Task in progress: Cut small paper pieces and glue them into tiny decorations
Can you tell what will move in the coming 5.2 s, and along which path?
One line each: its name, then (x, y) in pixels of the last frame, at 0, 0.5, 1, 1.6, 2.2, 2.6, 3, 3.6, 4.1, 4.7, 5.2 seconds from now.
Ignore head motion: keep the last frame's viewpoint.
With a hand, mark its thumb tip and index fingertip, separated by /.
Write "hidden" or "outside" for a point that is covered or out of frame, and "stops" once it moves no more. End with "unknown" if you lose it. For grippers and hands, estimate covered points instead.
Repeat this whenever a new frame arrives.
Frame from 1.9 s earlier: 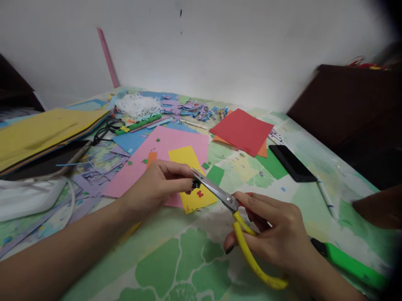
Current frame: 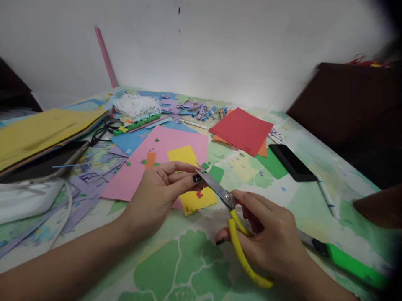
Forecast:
small green paper cutout: (200, 176) (200, 177) (195, 178) (192, 178) (192, 180) (194, 177) (197, 183) stops
left hand: (202, 176)/(199, 171) (203, 176)/(199, 171) (198, 178)/(198, 164) (194, 179)/(198, 165) (194, 181)/(197, 168) (195, 181)/(196, 170) (200, 185)/(202, 176) stops
right hand: (221, 227)/(228, 197) (229, 225)/(229, 199) (228, 228)/(230, 200) (227, 230)/(228, 200) (229, 226)/(229, 201) (228, 222)/(232, 198) (219, 234)/(227, 203) (218, 234)/(227, 203) (226, 231)/(228, 202) (223, 235)/(230, 206) (226, 233)/(227, 205)

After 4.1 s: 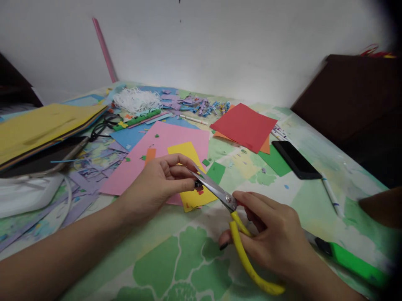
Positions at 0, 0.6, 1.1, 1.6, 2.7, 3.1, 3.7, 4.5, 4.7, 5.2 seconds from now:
left hand: (200, 182)/(196, 172) (200, 180)/(196, 166) (200, 181)/(199, 164) (197, 179)/(195, 161) (201, 180)/(196, 161) (197, 178)/(190, 161) (196, 180)/(188, 161) (196, 179)/(190, 161) stops
right hand: (226, 228)/(229, 199) (224, 232)/(231, 203) (226, 230)/(228, 203) (226, 231)/(231, 202) (221, 239)/(229, 218) (219, 240)/(228, 220) (222, 235)/(231, 225) (224, 236)/(229, 219) (225, 240)/(238, 240) (234, 243)/(238, 241)

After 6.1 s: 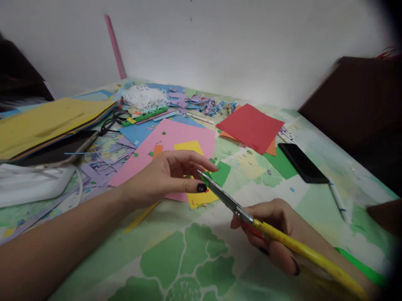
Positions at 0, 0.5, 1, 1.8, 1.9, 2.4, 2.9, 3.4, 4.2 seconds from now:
yellow and red handled scissors: (258, 224) (261, 228) (258, 223) (255, 224) (254, 224) (254, 229) (253, 231) (250, 227) (251, 230)
small green paper cutout: (205, 179) (204, 188) (204, 181) (202, 178) (202, 179) (201, 184) (198, 190) (201, 182) (198, 190)
left hand: (208, 187)/(216, 171) (204, 201)/(211, 185) (210, 192)/(208, 177) (211, 190)/(206, 175) (210, 189)/(207, 175) (206, 198)/(205, 181) (199, 201)/(206, 185) (206, 195)/(206, 180) (197, 200)/(208, 185)
right hand: (271, 256)/(233, 234) (279, 263)/(233, 243) (271, 245)/(232, 237) (274, 259)/(229, 234) (267, 258)/(230, 233) (262, 277)/(230, 236) (248, 258)/(224, 243) (240, 249)/(225, 233) (242, 260)/(228, 250)

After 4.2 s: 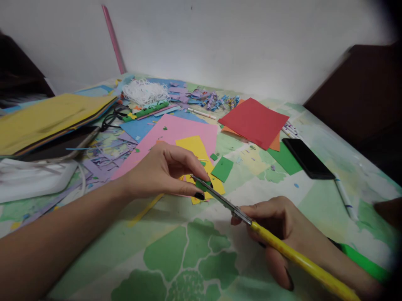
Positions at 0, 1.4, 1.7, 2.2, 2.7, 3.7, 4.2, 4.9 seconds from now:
yellow and red handled scissors: (255, 226) (255, 214) (254, 214) (252, 212) (252, 213) (253, 214) (259, 187) (256, 211)
small green paper cutout: (200, 185) (208, 166) (206, 166) (205, 166) (203, 167) (203, 167) (205, 169) (204, 182)
left hand: (199, 195)/(211, 180) (207, 170)/(208, 169) (205, 172)/(206, 170) (204, 172)/(206, 172) (202, 171)/(202, 172) (200, 171)/(200, 171) (203, 171)/(205, 173) (203, 187)/(204, 186)
right hand: (246, 256)/(231, 246) (237, 234)/(247, 239) (240, 237)/(243, 234) (238, 221)/(239, 228) (239, 228)/(243, 234) (242, 225)/(246, 235) (246, 192)/(253, 191) (245, 222)/(242, 196)

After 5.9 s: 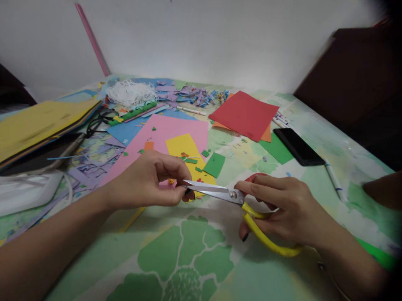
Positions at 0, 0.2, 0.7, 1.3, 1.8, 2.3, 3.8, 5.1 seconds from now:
yellow and red handled scissors: (247, 207) (248, 208) (256, 185) (258, 168) (266, 173) stops
small green paper cutout: (188, 190) (188, 191) (192, 183) (205, 181) (216, 201) (215, 202) (219, 196) (223, 197)
left hand: (186, 192)/(193, 196) (185, 194)/(192, 198) (189, 191)/(189, 191) (212, 182)/(205, 188) (219, 200)/(217, 206) (220, 199)/(216, 207) (221, 201)/(223, 207) (197, 178)/(198, 183)
right hand: (242, 211)/(234, 193) (242, 214)/(234, 193) (245, 194)/(247, 176) (259, 171)/(255, 166) (218, 196)/(220, 197) (219, 197)/(220, 200) (223, 195)/(224, 196) (227, 197)/(230, 201)

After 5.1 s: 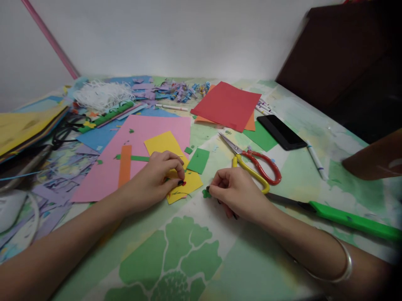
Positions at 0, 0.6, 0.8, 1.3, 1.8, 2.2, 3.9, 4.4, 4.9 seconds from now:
small green paper cutout: (207, 193) (207, 194) (207, 194) (207, 194) (207, 194) (206, 194) (205, 214) stops
tiny red paper flower: (183, 182) (189, 179) (201, 189) (203, 190) (205, 195) stops
left hand: (179, 177)/(181, 182) (186, 177)/(184, 178) (198, 186)/(196, 185) (201, 187)/(198, 186) (197, 196)/(205, 200) (197, 201)/(207, 202) (196, 203)/(213, 200) (197, 208)/(210, 203) (194, 201)/(201, 203)
right hand: (212, 193)/(215, 196) (215, 188)/(215, 193) (219, 186)/(211, 185) (212, 192)/(209, 196) (215, 196)/(213, 198) (213, 196)/(213, 197) unknown

